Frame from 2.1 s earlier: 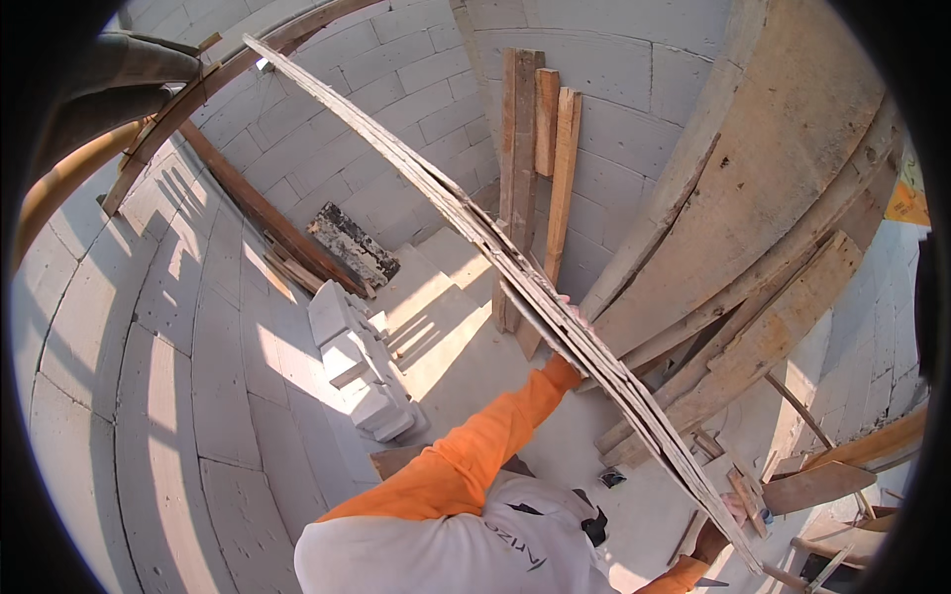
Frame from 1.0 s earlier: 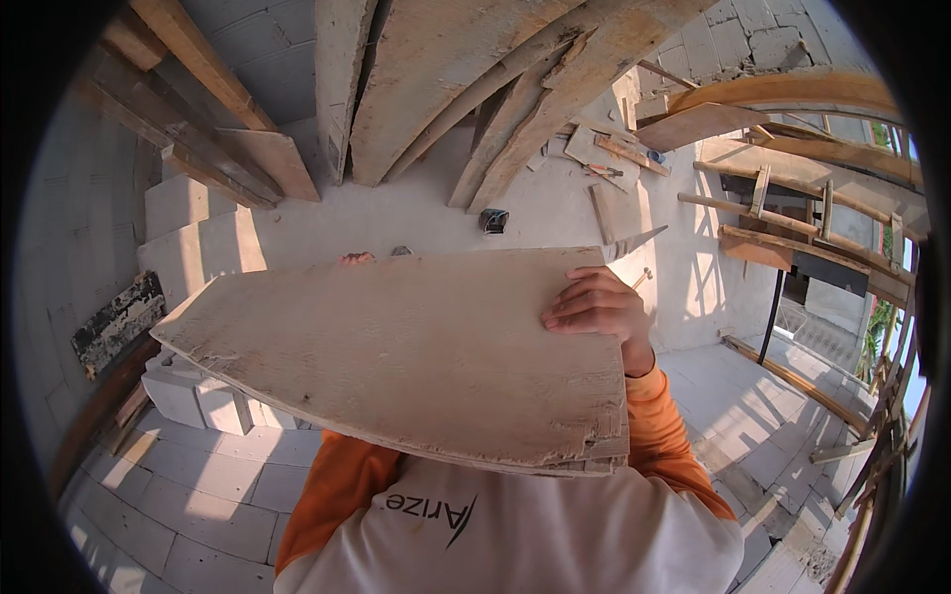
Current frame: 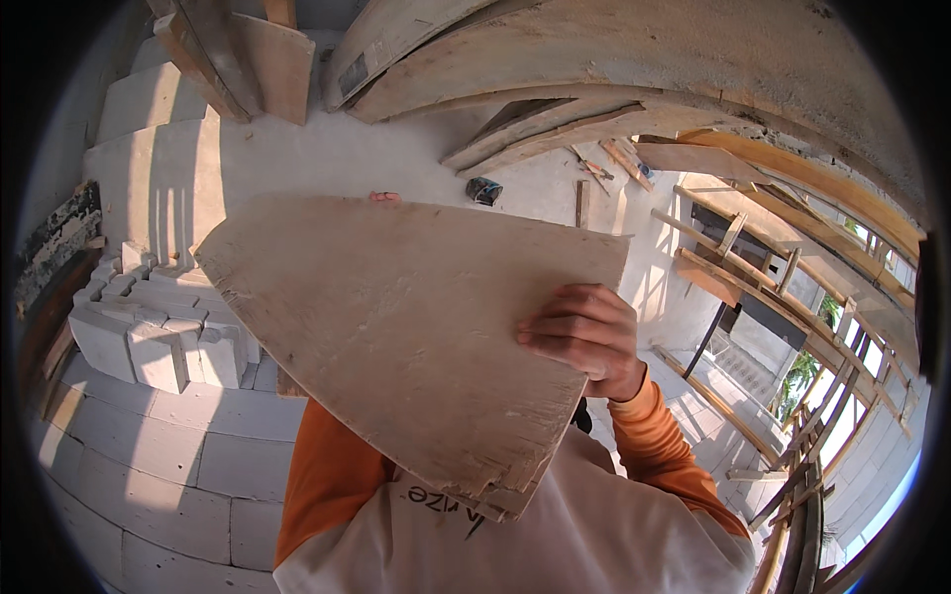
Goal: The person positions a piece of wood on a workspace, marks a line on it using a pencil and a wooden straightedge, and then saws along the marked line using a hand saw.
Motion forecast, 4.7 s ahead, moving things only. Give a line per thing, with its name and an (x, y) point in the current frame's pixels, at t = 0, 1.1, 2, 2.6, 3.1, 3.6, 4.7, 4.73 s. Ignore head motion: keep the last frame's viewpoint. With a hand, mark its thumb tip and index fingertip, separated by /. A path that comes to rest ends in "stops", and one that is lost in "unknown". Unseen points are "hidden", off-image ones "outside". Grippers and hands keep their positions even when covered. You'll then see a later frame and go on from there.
pale plywood board: (404, 319) (402, 225) (464, 266) (514, 275) (524, 260) (507, 245) (505, 229) (505, 228)
blue and black plastic pouch: (483, 190) (483, 190) (483, 190) (483, 190) (483, 190) (483, 190) (501, 183) (507, 182)
left hand: (306, 283)/(319, 267) (269, 252)/(277, 248) (396, 278)/(394, 274) (484, 287)/(476, 286) (513, 281)/(508, 281) (520, 267)/(509, 279) (497, 186)/(493, 181) (503, 183)/(499, 177)
right hand: (548, 379)/(529, 342) (613, 273)/(585, 256) (625, 307)/(610, 299) (652, 287)/(645, 283) (639, 266)/(631, 259) (618, 240)/(609, 247) (608, 228)/(599, 231) (608, 228)/(599, 231)

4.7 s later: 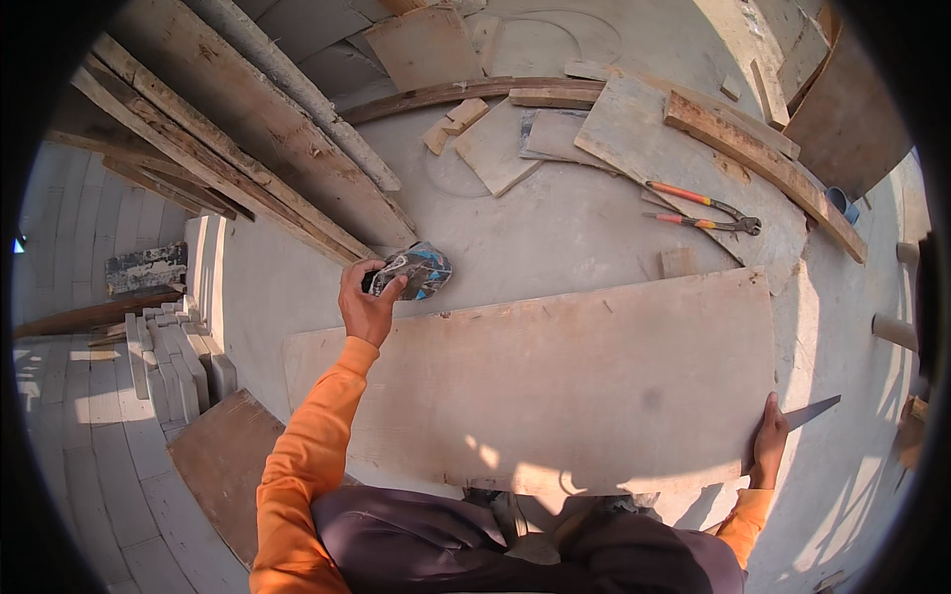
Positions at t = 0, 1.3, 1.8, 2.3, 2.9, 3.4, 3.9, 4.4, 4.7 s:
pale plywood board: (550, 391) (536, 354) (540, 367) (542, 366) (534, 363) stops
blue and black plastic pouch: (412, 273) (456, 194) stops
hand saw: (802, 416) (802, 416) (802, 416) (802, 416) (766, 435) (779, 428) stops
wooden beam straightedge: (773, 163) (773, 163) (773, 163) (773, 163) (773, 163) (773, 163) (761, 161) (785, 193) (843, 278)
left hand: (400, 276)/(380, 263) (409, 257)/(392, 271) (475, 308)/(464, 302) (609, 311)/(598, 283) (599, 281)/(566, 236) (602, 275)/(566, 240) (600, 276)/(573, 247) stops
right hand: (774, 393)/(753, 404) (725, 403)/(704, 404) (710, 395)/(695, 402) (745, 423)/(743, 418) (712, 438)/(728, 430) (721, 463)/(752, 450) (800, 173)/(794, 182) (805, 177)/(805, 176) (874, 235)/(872, 227)

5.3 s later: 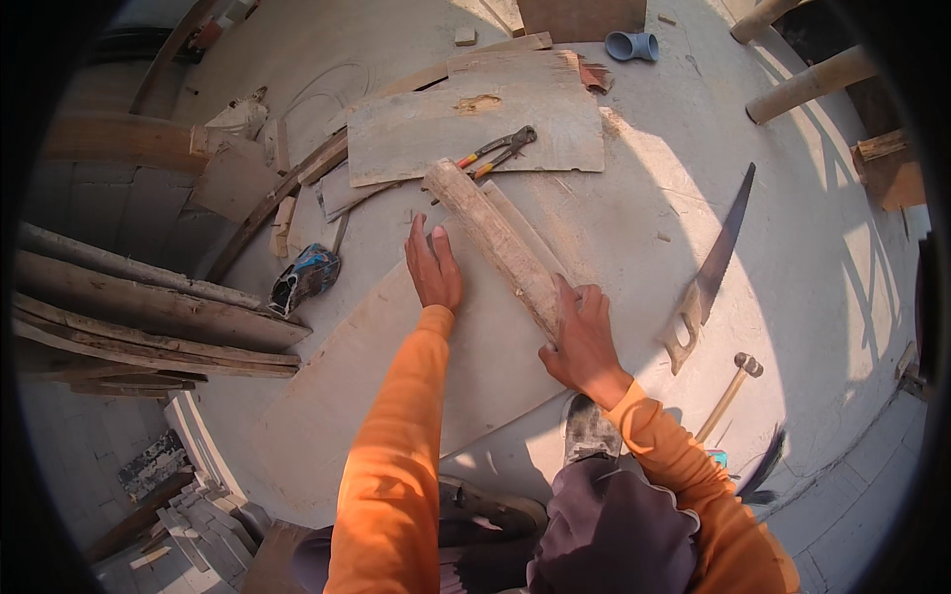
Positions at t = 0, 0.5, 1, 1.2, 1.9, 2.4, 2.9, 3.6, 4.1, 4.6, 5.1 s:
wooden beam straightedge: (513, 260) (521, 267) (535, 278) (534, 284) (541, 289) (538, 282) stops
left hand: (438, 230)/(418, 216) (472, 182)/(449, 176) (469, 187)/(453, 179) stops
right hand: (548, 347)/(562, 276) (544, 347)/(554, 286) (592, 384)/(627, 338) (591, 405)/(619, 368) (595, 405)/(618, 357) stops

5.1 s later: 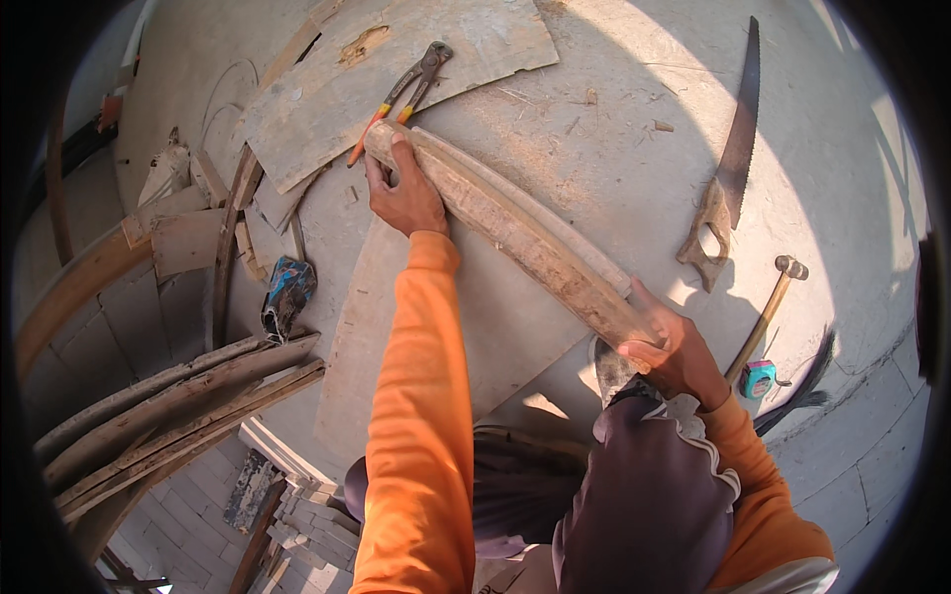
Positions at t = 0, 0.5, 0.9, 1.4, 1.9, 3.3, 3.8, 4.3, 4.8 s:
wooden beam straightedge: (513, 233) (514, 233) (514, 233) (518, 233) (521, 238) (550, 263) (545, 253) stops
small thin pencil: hidden hidden hidden hidden hidden (772, 330) (796, 314) (459, 123) (417, 118)
left hand: (393, 137)/(388, 133) (397, 137)/(388, 132) (398, 135)/(390, 131) (400, 134)/(388, 132) (401, 129)/(387, 130) (455, 173)/(423, 160) stops
right hand: (626, 350)/(638, 280) (625, 349)/(638, 279) (625, 350)/(639, 278) (624, 350)/(639, 280) (623, 349)/(637, 278) (772, 330)/(773, 332) (788, 309)/(788, 309) (478, 125)/(479, 123) (430, 127)/(443, 122)

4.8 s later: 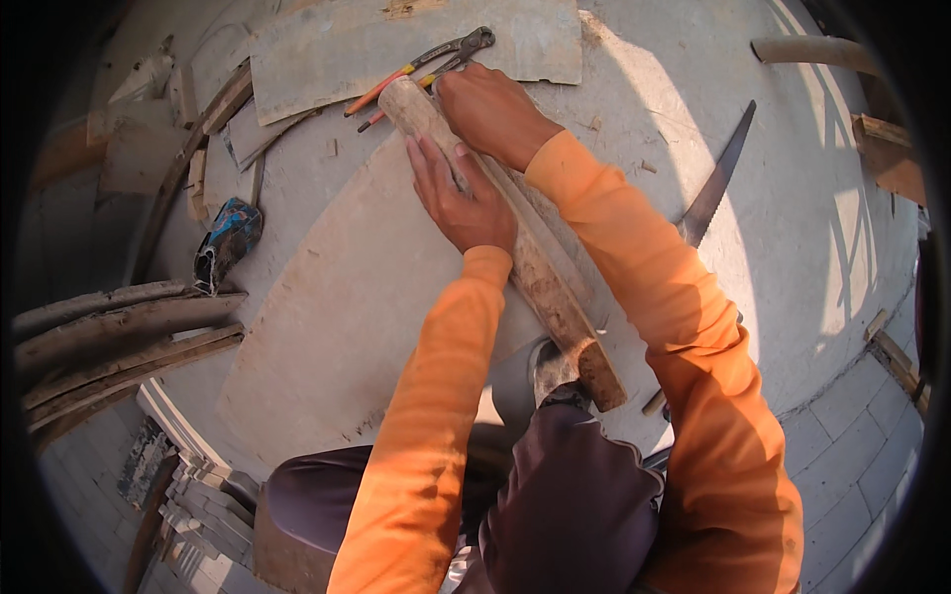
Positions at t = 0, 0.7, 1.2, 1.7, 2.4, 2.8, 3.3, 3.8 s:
small thin pencil: (435, 89) (492, 157) (468, 104) (473, 141) (588, 311) (475, 124) (436, 90) hidden
right hand: (446, 101)/(457, 102) (506, 176)/(506, 169) (481, 106)/(484, 103) (489, 153)/(496, 153) (613, 333)/(596, 313) (494, 131)/(497, 124) (451, 98)/(451, 91) (447, 93)/(459, 95)

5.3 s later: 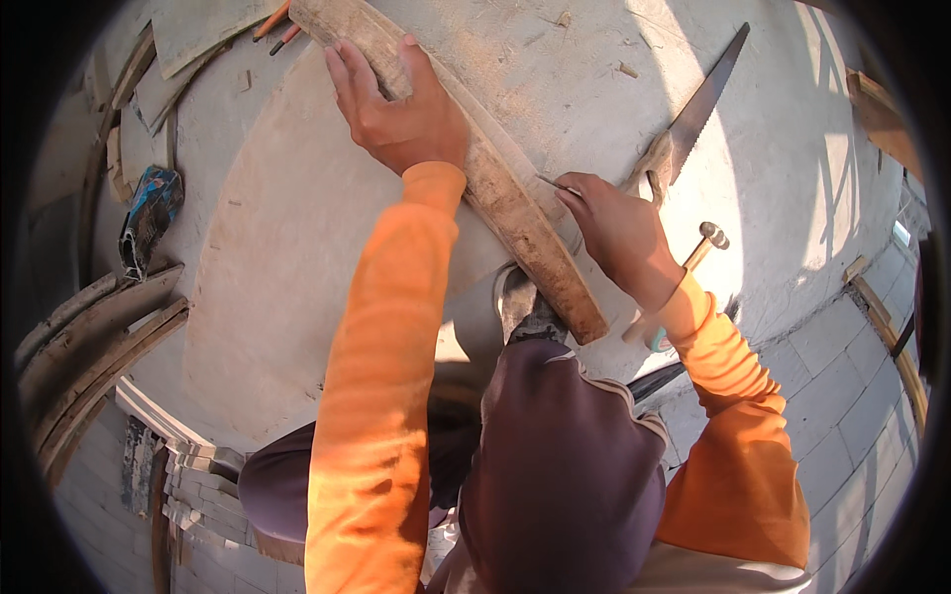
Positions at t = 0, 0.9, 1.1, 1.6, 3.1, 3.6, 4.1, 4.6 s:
small thin pencil: (554, 183) (528, 180) (563, 233) (560, 215) (533, 184) (531, 128) (390, 16) (579, 263)
left hand: (415, 43)/(344, 45) (414, 42)/(345, 43) (412, 43)/(342, 43) (412, 43)/(342, 42) (383, 55)/(352, 44) stops
right hand: (573, 210)/(562, 183) (555, 213)/(539, 181) (587, 259)/(569, 227) (581, 255)/(568, 220) (572, 224)/(546, 186) (561, 151)/(549, 133) (416, 42)/(422, 39) (606, 275)/(587, 253)

